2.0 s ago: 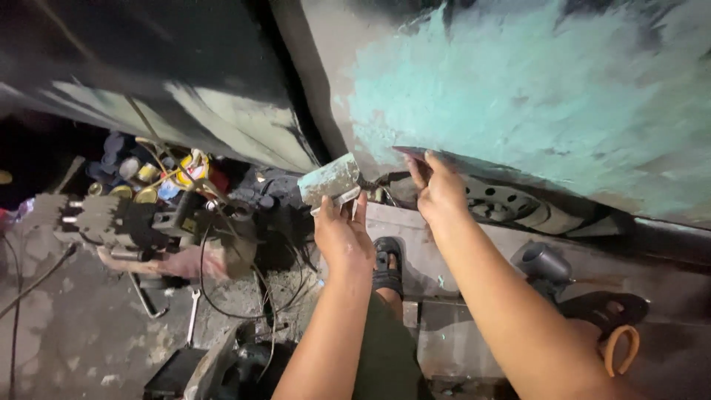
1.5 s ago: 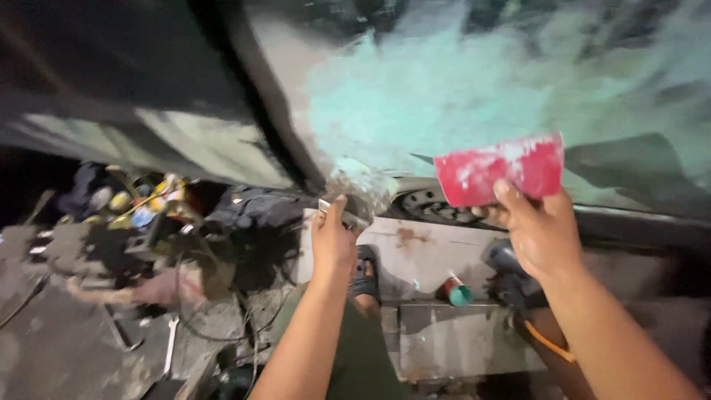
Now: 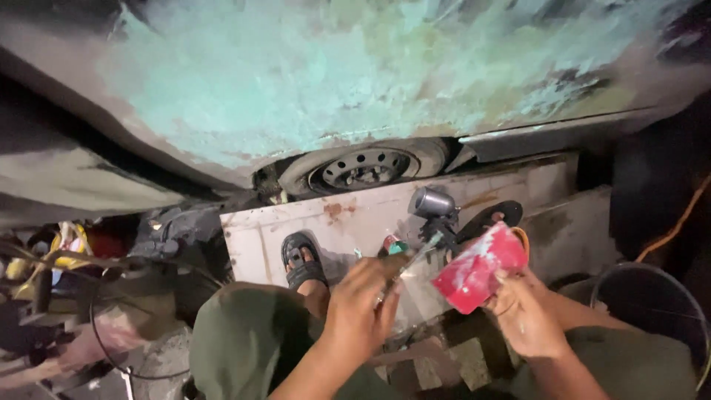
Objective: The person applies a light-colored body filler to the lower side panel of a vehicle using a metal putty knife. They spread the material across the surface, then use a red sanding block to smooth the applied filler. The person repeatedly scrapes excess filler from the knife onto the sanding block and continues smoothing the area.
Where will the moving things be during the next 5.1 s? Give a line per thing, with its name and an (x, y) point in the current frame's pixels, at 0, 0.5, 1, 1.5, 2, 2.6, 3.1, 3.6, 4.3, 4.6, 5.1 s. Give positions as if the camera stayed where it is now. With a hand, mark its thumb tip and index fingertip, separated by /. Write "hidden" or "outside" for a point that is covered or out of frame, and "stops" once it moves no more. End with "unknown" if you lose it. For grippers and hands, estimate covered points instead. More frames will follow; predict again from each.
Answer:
metal putty knife: (413, 262) (445, 250) (433, 305) (423, 279) (442, 268) (430, 305) (422, 266) (439, 284) (429, 288) (433, 273) (423, 296)
red plastic filler spreader: (480, 268) (504, 262) (517, 306) (483, 279) (511, 289) (491, 289) (500, 277) (503, 275) (497, 281) (498, 280) (540, 271)
left hand: (395, 284)/(405, 275) (399, 283)/(438, 255) (424, 290)/(429, 286) (405, 297)/(393, 312) (387, 283)/(438, 267) (415, 291)/(398, 303) (413, 284)/(413, 298) (415, 310)/(433, 292) (407, 281)/(383, 297) (424, 289)/(427, 284) (419, 295)/(435, 283)
right hand: (497, 294)/(496, 272) (530, 275)/(516, 254) (512, 338)/(523, 304) (499, 287)/(494, 276) (528, 284)/(514, 274) (483, 319)/(492, 299) (520, 275)/(514, 260) (519, 288)/(518, 270) (503, 298)/(505, 282) (516, 277)/(511, 261) (559, 278)/(550, 257)

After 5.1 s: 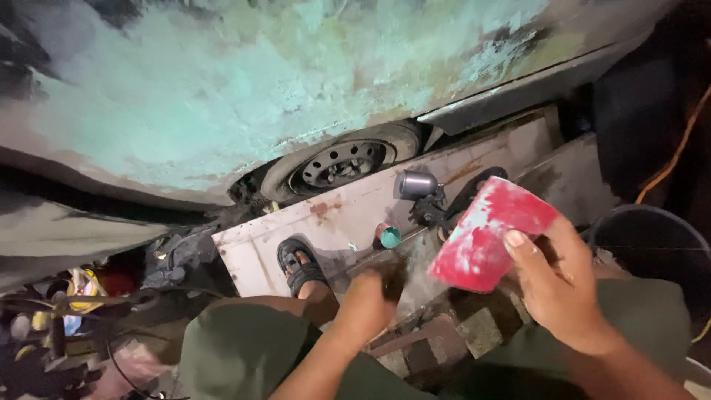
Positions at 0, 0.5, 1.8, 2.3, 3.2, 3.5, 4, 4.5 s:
metal putty knife: (398, 278) (393, 254) (388, 263) (413, 253) (391, 269) (382, 252) (392, 272) (398, 280)
red plastic filler spreader: (491, 234) (465, 242) (454, 250) (451, 246) (446, 251) (467, 242) (448, 253) (448, 264)
left hand: (393, 278)/(409, 263) (371, 256)/(362, 268) (370, 264)/(352, 282) (389, 282)/(401, 252) (368, 264)/(358, 277) (367, 269)/(362, 291) (369, 295)/(384, 279) (379, 271)/(371, 281)
right hand: (509, 239)/(500, 219) (482, 254)/(472, 244) (472, 263)/(454, 251) (468, 245)/(463, 237) (458, 267)/(444, 251) (480, 245)/(481, 226) (470, 251)/(461, 240) (461, 280)/(449, 266)

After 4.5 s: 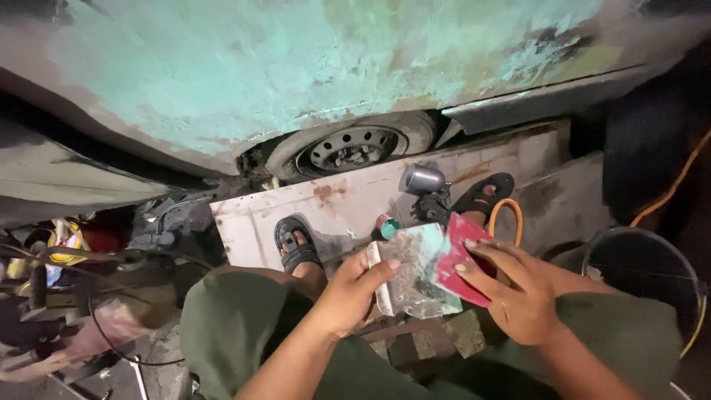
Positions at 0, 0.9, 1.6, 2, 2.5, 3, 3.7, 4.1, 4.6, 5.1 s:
metal putty knife: (413, 271) (402, 252) (299, 156) (291, 68) (283, 155) (271, 140) (274, 141) (287, 138) stops
red plastic filler spreader: (465, 261) (472, 223) (449, 206) (404, 92) (385, 130) (314, 66) (356, 58) (414, 120) (464, 37) (390, 105)
left hand: (394, 260)/(384, 269) (388, 259)/(383, 266) (276, 172)/(284, 171) (254, 62)/(256, 70) (264, 166)/(277, 164) (251, 149)/(260, 153) (257, 153)/(267, 150) (272, 150)/(279, 158) stops
right hand: (477, 278)/(467, 263) (480, 235)/(478, 224) (455, 206)/(462, 192) (426, 93)/(427, 94) (397, 127)/(402, 130) (343, 49)/(347, 62) (371, 44)/(370, 50) (422, 115)/(427, 110) (473, 52)/(475, 45) (394, 102)/(401, 103)

